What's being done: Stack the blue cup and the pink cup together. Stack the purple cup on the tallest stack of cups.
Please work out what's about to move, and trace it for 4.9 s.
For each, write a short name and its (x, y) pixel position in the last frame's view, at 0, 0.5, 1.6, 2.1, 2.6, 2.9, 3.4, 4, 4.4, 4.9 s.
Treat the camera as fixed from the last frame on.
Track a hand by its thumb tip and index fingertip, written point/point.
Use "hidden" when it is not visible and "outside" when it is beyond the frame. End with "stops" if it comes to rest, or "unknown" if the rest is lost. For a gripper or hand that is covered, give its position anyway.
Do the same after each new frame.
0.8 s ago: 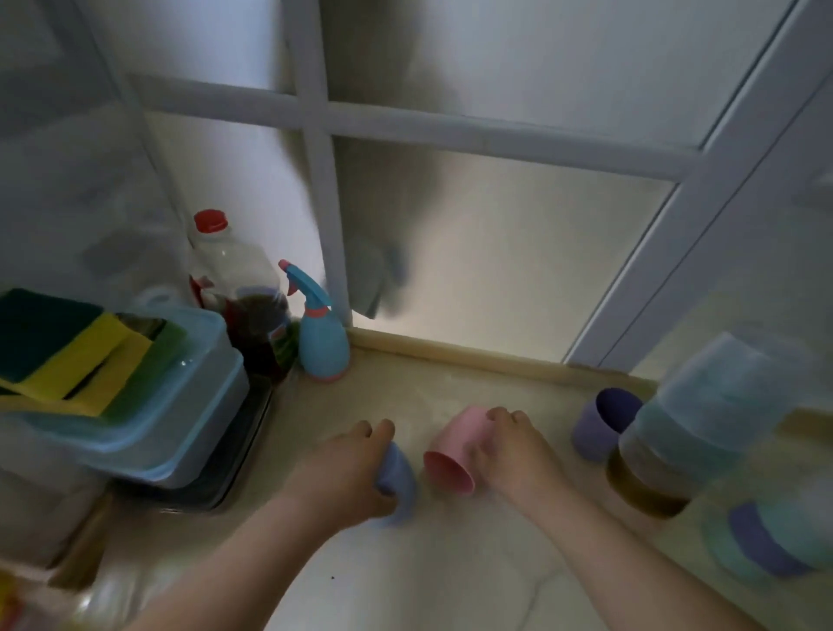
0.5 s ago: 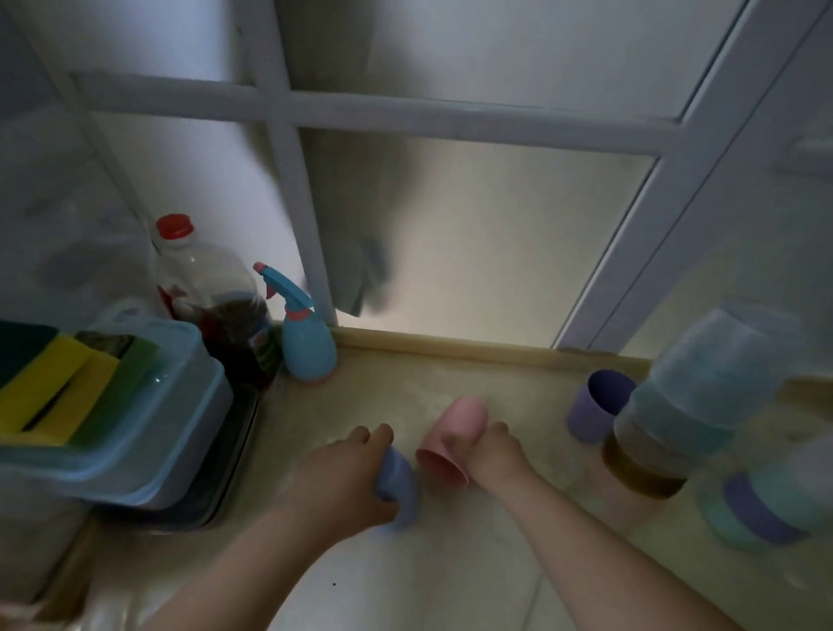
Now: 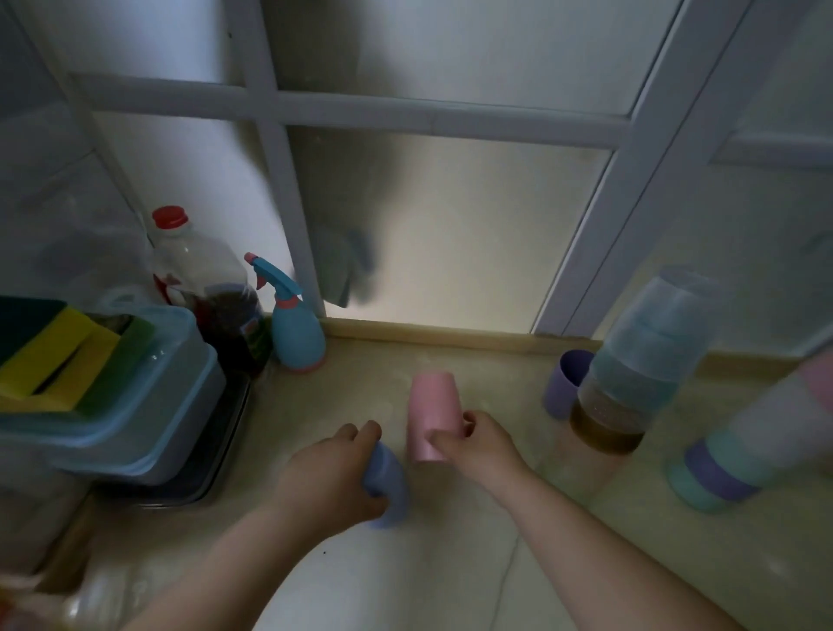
blue plastic cup: (384, 484) (492, 588) outside outside outside stops
pink plastic cup: (433, 415) (554, 522) outside outside outside outside stops
left hand: (384, 491)/(378, 438) (508, 630)/(487, 557) outside outside outside outside (802, 486)/(787, 467) (537, 430)/(540, 416) (553, 391)/(553, 379) (521, 389)/(523, 378)
right hand: (426, 433)/(448, 426) (594, 619)/(558, 497) outside outside outside outside outside (694, 454)/(710, 440) (666, 471)/(689, 454) (673, 441)/(685, 420)

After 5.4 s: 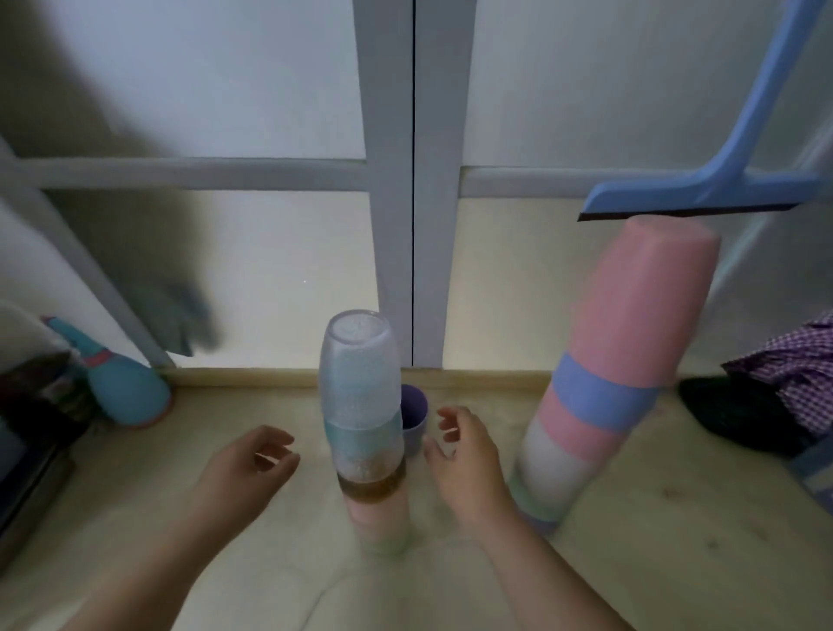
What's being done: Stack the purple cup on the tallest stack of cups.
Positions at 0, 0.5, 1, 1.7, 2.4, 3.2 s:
purple plastic cup: (413, 418) (414, 409) (428, 419) (481, 599) outside (811, 138)
left hand: (295, 461)/(296, 450) (265, 472)/(268, 458) (267, 508)/(269, 495) outside/(426, 509) outside/(752, 395) (615, 387)/(578, 264)
right hand: (426, 432)/(433, 411) (418, 425)/(406, 420) (433, 440)/(427, 438) (492, 600)/(489, 591) outside/(689, 478) (752, 130)/(821, 56)

